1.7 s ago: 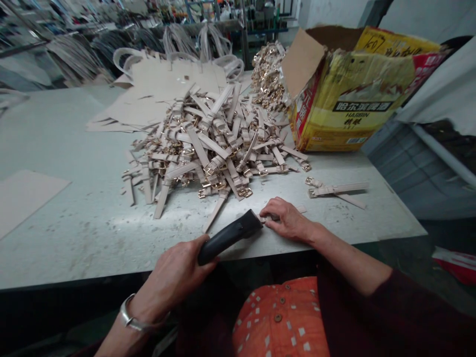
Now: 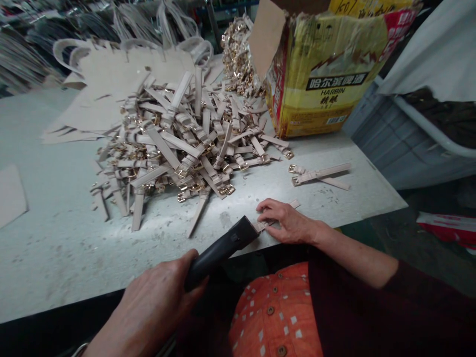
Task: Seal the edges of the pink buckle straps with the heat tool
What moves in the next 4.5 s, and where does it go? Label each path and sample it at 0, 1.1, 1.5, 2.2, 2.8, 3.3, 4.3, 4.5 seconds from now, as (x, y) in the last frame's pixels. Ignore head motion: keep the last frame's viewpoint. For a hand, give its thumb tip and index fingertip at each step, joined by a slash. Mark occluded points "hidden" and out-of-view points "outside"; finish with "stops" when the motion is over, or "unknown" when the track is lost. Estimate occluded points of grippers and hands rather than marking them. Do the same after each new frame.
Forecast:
black handheld heat tool: (222, 251) (240, 240) (217, 256) (213, 246) (182, 271) (177, 285) (205, 263) (207, 254)
pink buckle strap: (269, 222) (272, 217) (268, 221) (267, 224) (320, 175) stops
pink buckle strap: (200, 211) (200, 211) (200, 211) (200, 211) (200, 211) (196, 219) (256, 221) (257, 223)
left hand: (203, 276)/(199, 278) (220, 265)/(216, 263) (195, 282)/(194, 279) (198, 271)/(196, 277) (170, 303)/(172, 305) (166, 317)/(168, 324) (188, 293)/(188, 293) (188, 284)/(186, 281)
right hand: (269, 227)/(259, 227) (273, 221)/(264, 226) (274, 224)/(260, 222) (265, 230)/(260, 225) (258, 198)/(250, 186) (195, 218)/(203, 213) (254, 226)/(245, 222) (251, 227)/(247, 226)

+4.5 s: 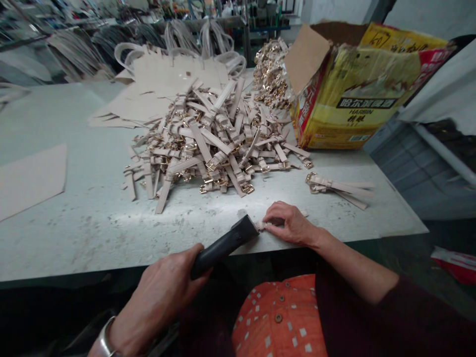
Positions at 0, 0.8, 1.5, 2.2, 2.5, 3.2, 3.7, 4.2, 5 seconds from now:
black handheld heat tool: (224, 245) (233, 239) (228, 240) (234, 233) (223, 238) (226, 228) (227, 231) (226, 232) (215, 234)
left hand: (205, 269)/(203, 267) (215, 261)/(212, 260) (211, 264)/(209, 263) (217, 255)/(213, 253) (209, 261)/(204, 260) (215, 250)/(211, 249) (214, 256)/(211, 253) (211, 258)/(209, 256) (207, 258)/(200, 260)
right hand: (268, 227)/(264, 225) (267, 226)/(266, 227) (273, 228)/(263, 225) (274, 226)/(268, 224) (274, 226)/(267, 223) (271, 225)/(266, 222) (265, 219)/(266, 222) (274, 223)/(273, 219) (275, 227)/(271, 227)

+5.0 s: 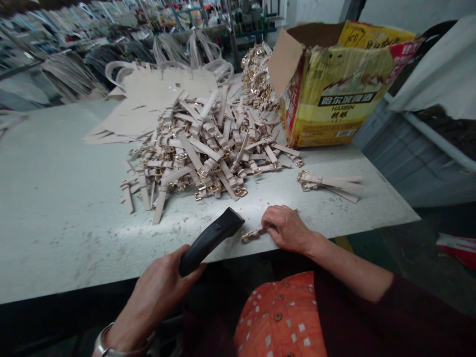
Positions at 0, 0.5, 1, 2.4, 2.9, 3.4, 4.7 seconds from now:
black handheld heat tool: (210, 239) (222, 265) (231, 259) (228, 239) (220, 249) (211, 259) (220, 261)
pink buckle strap: (267, 228) (268, 234) (273, 233) (270, 231) (324, 181) (321, 201) (321, 201)
pink buckle strap: hidden hidden hidden hidden hidden (268, 172) (268, 224)
left hand: (202, 263)/(197, 265) (210, 289)/(207, 287) (217, 286)/(214, 283) (219, 262)/(213, 267) unknown
right hand: (270, 227)/(265, 228) (268, 238)/(268, 239) (270, 237)/(266, 227) (268, 238)/(260, 221) (321, 179)/(320, 171) (266, 177)/(261, 176) (263, 228)/(258, 226)

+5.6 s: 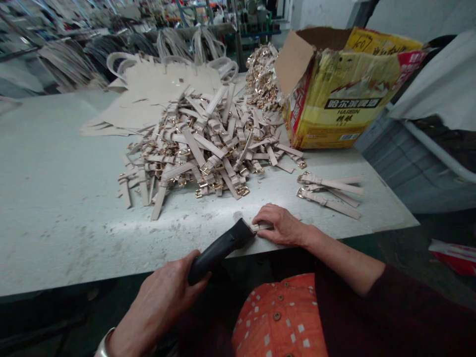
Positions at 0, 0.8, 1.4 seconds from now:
black handheld heat tool: (220, 249) (227, 237) (226, 237)
left hand: (207, 271)/(204, 270) (206, 263)/(205, 259) (208, 263)/(210, 260)

